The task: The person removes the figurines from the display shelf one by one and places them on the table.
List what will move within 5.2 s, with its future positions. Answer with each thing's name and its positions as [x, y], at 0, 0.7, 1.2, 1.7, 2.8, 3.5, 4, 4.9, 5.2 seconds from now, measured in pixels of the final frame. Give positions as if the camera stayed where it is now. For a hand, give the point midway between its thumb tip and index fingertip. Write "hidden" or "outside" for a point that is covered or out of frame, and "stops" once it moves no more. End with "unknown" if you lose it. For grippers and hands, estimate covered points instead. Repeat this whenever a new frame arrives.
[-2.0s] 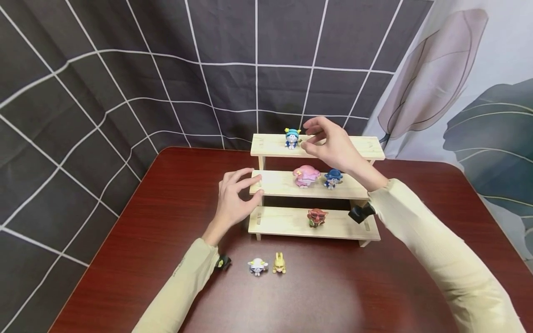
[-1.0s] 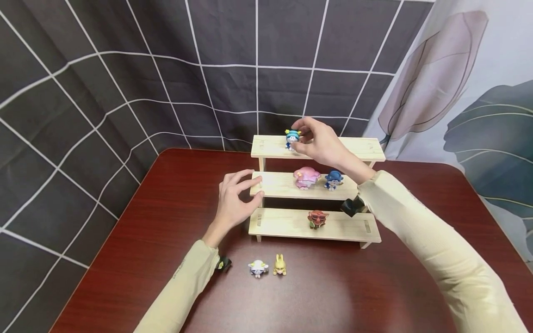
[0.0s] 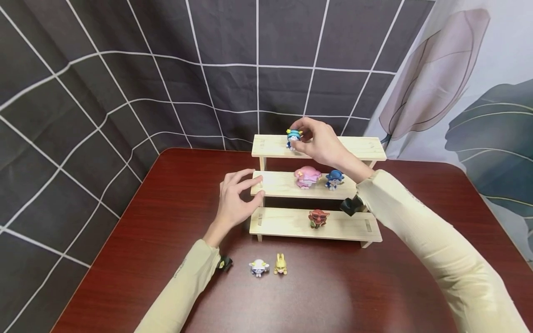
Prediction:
teal-hatted figurine with yellow horns: [294, 138] [296, 142] [302, 147] [308, 156] [316, 187] [315, 205] [316, 222] [315, 242] [312, 248]
right hand: [295, 137] [298, 140] [305, 147] [310, 154] [318, 186] [317, 209] [318, 225] [316, 245] [314, 251]

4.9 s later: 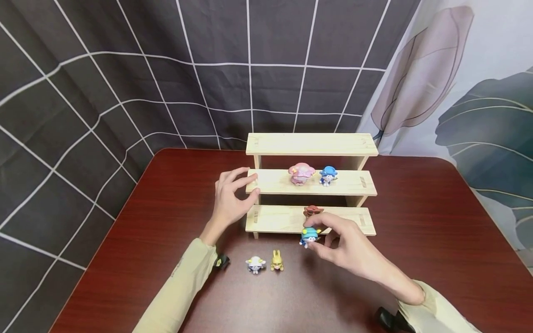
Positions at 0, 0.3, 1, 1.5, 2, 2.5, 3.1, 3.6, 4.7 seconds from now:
teal-hatted figurine with yellow horns: [310, 237] [307, 243] [303, 252] [300, 255] [297, 256] [295, 259] stops
right hand: [310, 239] [308, 246] [303, 254] [301, 257] [298, 258] [297, 262] [296, 263] [300, 262] [336, 246]

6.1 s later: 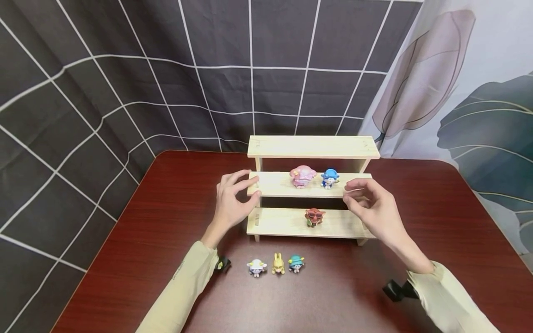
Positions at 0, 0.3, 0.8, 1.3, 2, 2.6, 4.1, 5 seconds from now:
blue figurine: [330, 178] [330, 178] [330, 178] [330, 178] [330, 177] [330, 178] [343, 194] [343, 209]
right hand: [350, 193] [349, 187] [345, 180] [340, 178] [334, 176] [334, 177] [347, 194] [348, 209]

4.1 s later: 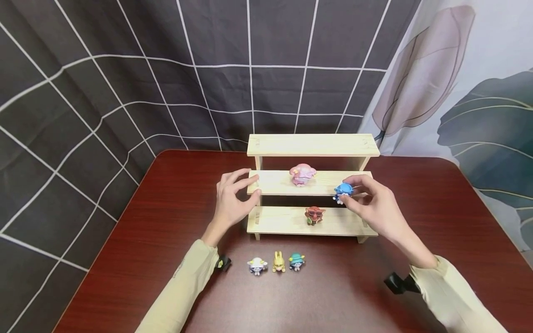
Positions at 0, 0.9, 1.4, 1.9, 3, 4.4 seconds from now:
blue figurine: [343, 192] [343, 207] [343, 216] [342, 223] [329, 245] [320, 257]
right hand: [347, 191] [348, 207] [346, 216] [344, 225] [334, 248] [323, 260]

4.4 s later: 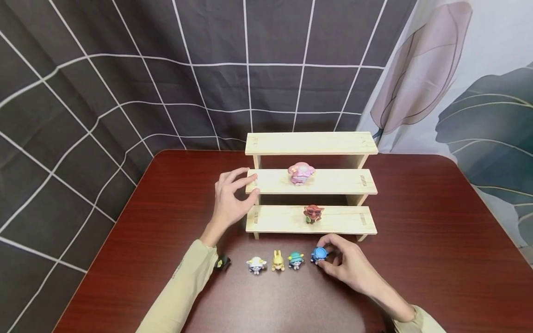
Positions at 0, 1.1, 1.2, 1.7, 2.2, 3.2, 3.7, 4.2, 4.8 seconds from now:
right hand: [322, 258] [323, 258] [324, 257] [339, 249] [347, 229] [334, 187] [326, 179] [316, 175] [310, 173]

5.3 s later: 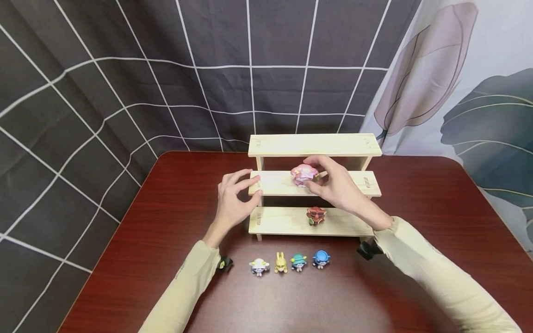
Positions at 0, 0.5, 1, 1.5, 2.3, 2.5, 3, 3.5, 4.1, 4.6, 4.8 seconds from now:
pink figurine: [304, 174] [304, 174] [309, 175] [319, 177] [332, 184] [336, 187] [344, 195] [352, 202] [356, 215] [358, 225] [359, 228]
right hand: [309, 173] [308, 174] [314, 174] [323, 176] [337, 184] [341, 187] [350, 196] [358, 204] [360, 217] [362, 228] [363, 231]

